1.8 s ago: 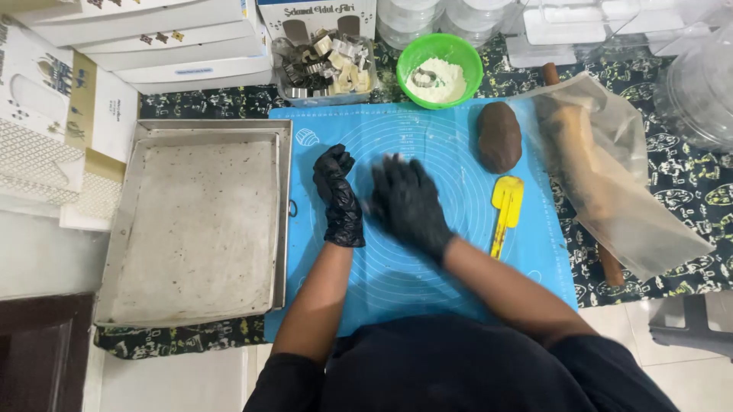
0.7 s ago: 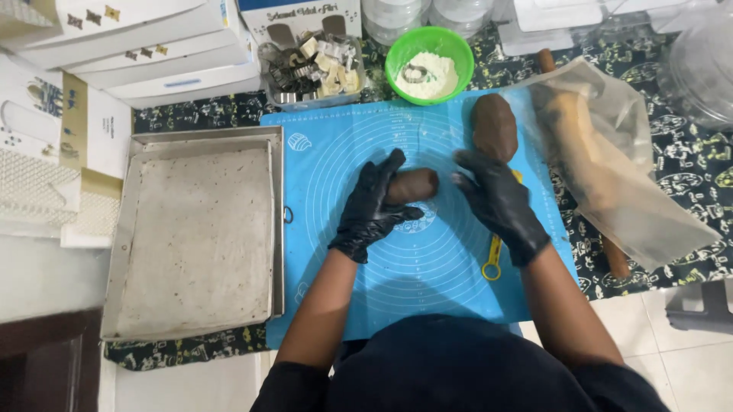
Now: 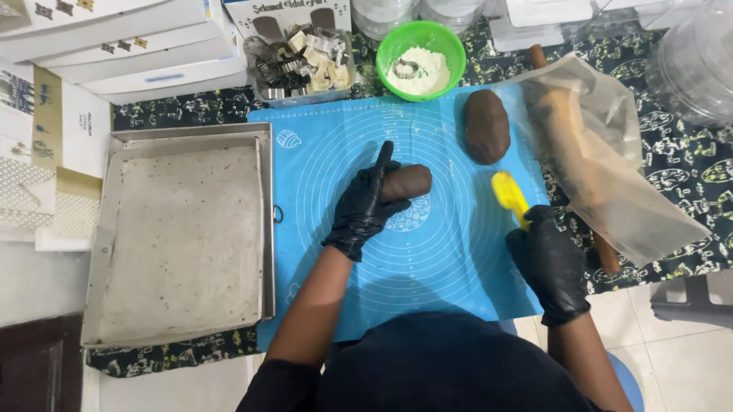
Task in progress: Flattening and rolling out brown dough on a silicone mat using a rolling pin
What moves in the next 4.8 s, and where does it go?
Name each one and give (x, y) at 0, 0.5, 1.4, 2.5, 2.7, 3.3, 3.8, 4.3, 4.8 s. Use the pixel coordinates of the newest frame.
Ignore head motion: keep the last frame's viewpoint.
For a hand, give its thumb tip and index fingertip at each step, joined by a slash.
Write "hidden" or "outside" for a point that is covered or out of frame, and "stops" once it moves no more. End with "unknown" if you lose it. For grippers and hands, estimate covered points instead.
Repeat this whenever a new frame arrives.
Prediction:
brown dough portion: (403, 183) (396, 191) (389, 191) (395, 192) (396, 193) (390, 189) (368, 168) (359, 163) (359, 165)
large brown dough lump: (486, 126) (486, 126) (486, 126) (486, 126) (486, 126) (486, 126) (486, 126) (486, 126) (483, 110)
yellow plastic spatula: (517, 206) (420, 191) (408, 194) (408, 191) (406, 190) (430, 202) (477, 204) stops
left hand: (415, 205)/(397, 156) (420, 213)/(395, 159) (417, 209)/(387, 170) (411, 213)/(380, 162) (416, 209)/(379, 160) (410, 201)/(387, 159) (376, 181)/(341, 144) (383, 176)/(322, 136) (373, 173)/(322, 140)
right hand: (511, 234)/(528, 218) (428, 222)/(441, 192) (423, 230)/(425, 200) (416, 239)/(422, 212) (415, 231)/(422, 207) (426, 213)/(438, 207) (485, 185)/(507, 175) (413, 197)/(401, 160) (475, 124)/(524, 72)

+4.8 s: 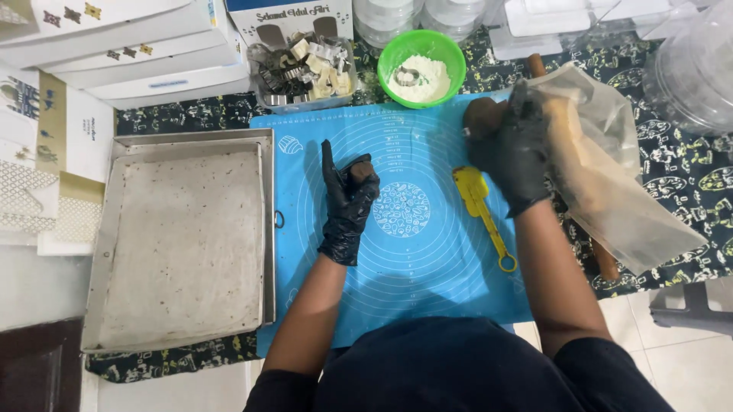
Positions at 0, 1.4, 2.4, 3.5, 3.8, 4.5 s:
brown dough portion: (361, 172) (399, 188) (403, 197) (388, 199) (392, 200) hidden
large brown dough lump: (483, 119) (497, 130) stops
left hand: (374, 180)/(324, 147) (421, 201)/(358, 142) (407, 224)/(395, 157) (363, 181)/(336, 143) (350, 180)/(321, 145) (340, 181)/(309, 145)
right hand: (475, 133)/(524, 82) (399, 182)/(400, 159) (422, 177)/(421, 167) (382, 197)/(387, 171) (379, 192)/(391, 170) (357, 154)/(354, 129)

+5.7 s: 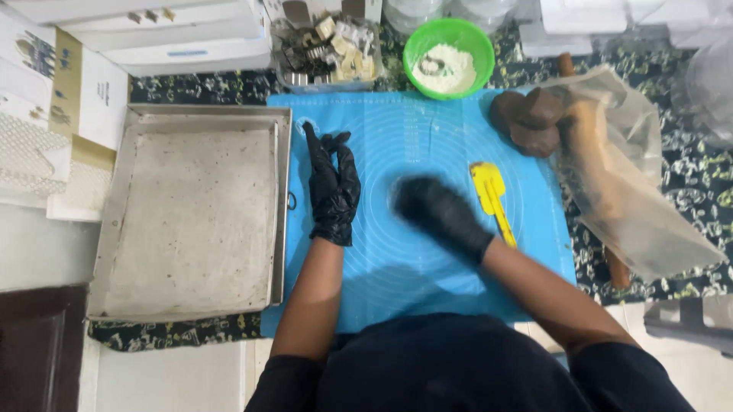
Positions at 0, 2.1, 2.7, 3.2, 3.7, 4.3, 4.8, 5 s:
left hand: (352, 151)/(309, 121) (420, 214)/(410, 155) (410, 208)/(408, 156) (413, 230)/(404, 155) (411, 228)/(403, 157) (404, 224)/(393, 152) (409, 197)/(402, 154) (412, 182)/(405, 144)
right hand: (407, 205)/(404, 193) (407, 225)/(391, 195) (441, 193)/(432, 159) (403, 209)/(413, 161) (450, 191)/(416, 172) (391, 234)/(408, 181) (383, 236)/(396, 184) (387, 240)/(396, 179)

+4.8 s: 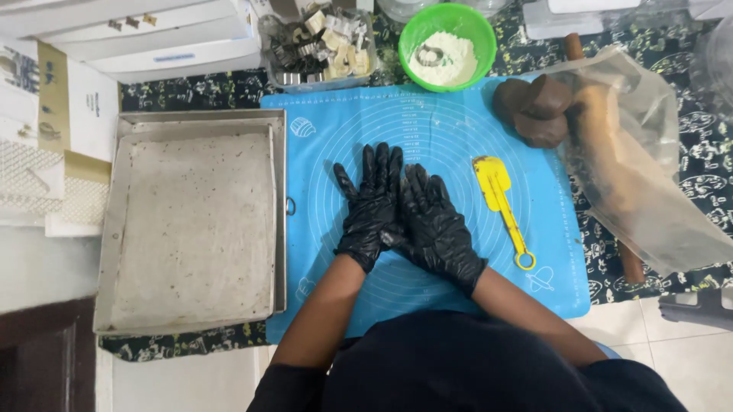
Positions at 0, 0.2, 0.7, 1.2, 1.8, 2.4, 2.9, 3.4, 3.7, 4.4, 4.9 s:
brown dough portion: (410, 195) (411, 195) (411, 195) (413, 205) (415, 188) (415, 189) (414, 189) (422, 187) (426, 185) (422, 202) (405, 187)
left hand: (411, 196)/(402, 152) (413, 183)/(404, 143) (416, 225)/(387, 146) (413, 243)/(385, 147) (430, 215)/(404, 140) (418, 215)/(393, 149) (438, 222)/(395, 166) (435, 223)/(397, 165) (428, 225)/(401, 168) (425, 224)/(376, 161) (424, 228)/(371, 151)
right hand: (385, 238)/(397, 183) (390, 241)/(397, 179) (415, 201)/(415, 158) (424, 202)/(417, 177) (415, 196)/(408, 167) (391, 229)/(395, 172) (410, 223)/(414, 161) (399, 240)/(397, 181) (404, 234)/(393, 189) (417, 213)/(408, 179) (435, 167)/(431, 146)

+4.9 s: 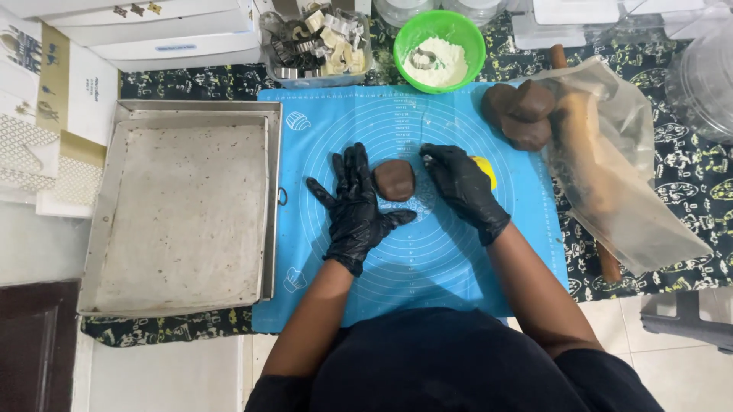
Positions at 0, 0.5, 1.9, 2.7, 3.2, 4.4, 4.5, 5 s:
brown dough portion: (394, 180) (396, 181) (389, 178) (390, 183) (397, 195) (392, 182) stops
left hand: (411, 221)/(362, 144) (419, 208)/(368, 148) (393, 209)/(370, 149) (398, 215)/(358, 140) (390, 211)/(347, 138) (396, 215)/(364, 152) stops
right hand: (423, 163)/(420, 143) (409, 188)/(403, 159) (374, 222)/(374, 174) (394, 162)/(391, 137) (396, 195)/(393, 173) (400, 214)/(393, 173) (390, 217)/(388, 171) (379, 223)/(370, 180)

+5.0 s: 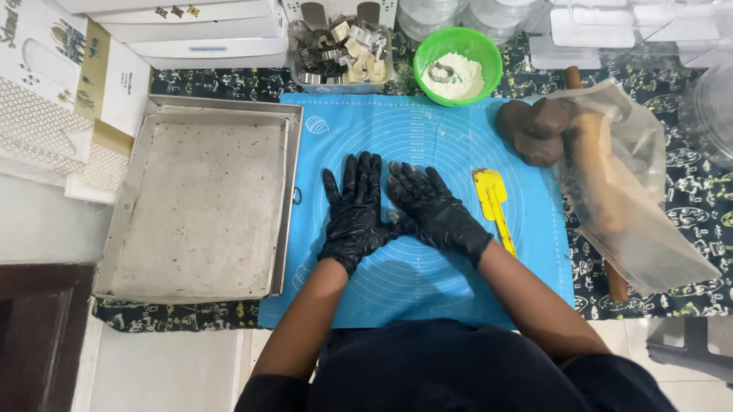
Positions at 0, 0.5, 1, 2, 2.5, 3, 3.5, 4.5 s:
brown dough portion: (403, 190) (403, 192) (402, 194) (411, 199) (415, 201) (425, 189) (423, 191) hidden
translucent plastic sheet: (624, 185) (624, 185) (624, 185) (624, 185) (624, 185) (624, 185) (624, 185) (579, 104)
left hand: (408, 221)/(379, 159) (411, 228)/(377, 160) (417, 222)/(369, 155) (407, 230)/(381, 157) (409, 212)/(382, 154) (389, 194)/(364, 148) (397, 186)/(378, 141) (444, 174)/(425, 124)
right hand: (392, 227)/(385, 184) (385, 223)/(384, 165) (392, 200)/(396, 178) (380, 184)/(386, 145) (387, 170)/(390, 130) (433, 243)/(436, 198) (429, 237)/(433, 193) (636, 149)/(653, 131)

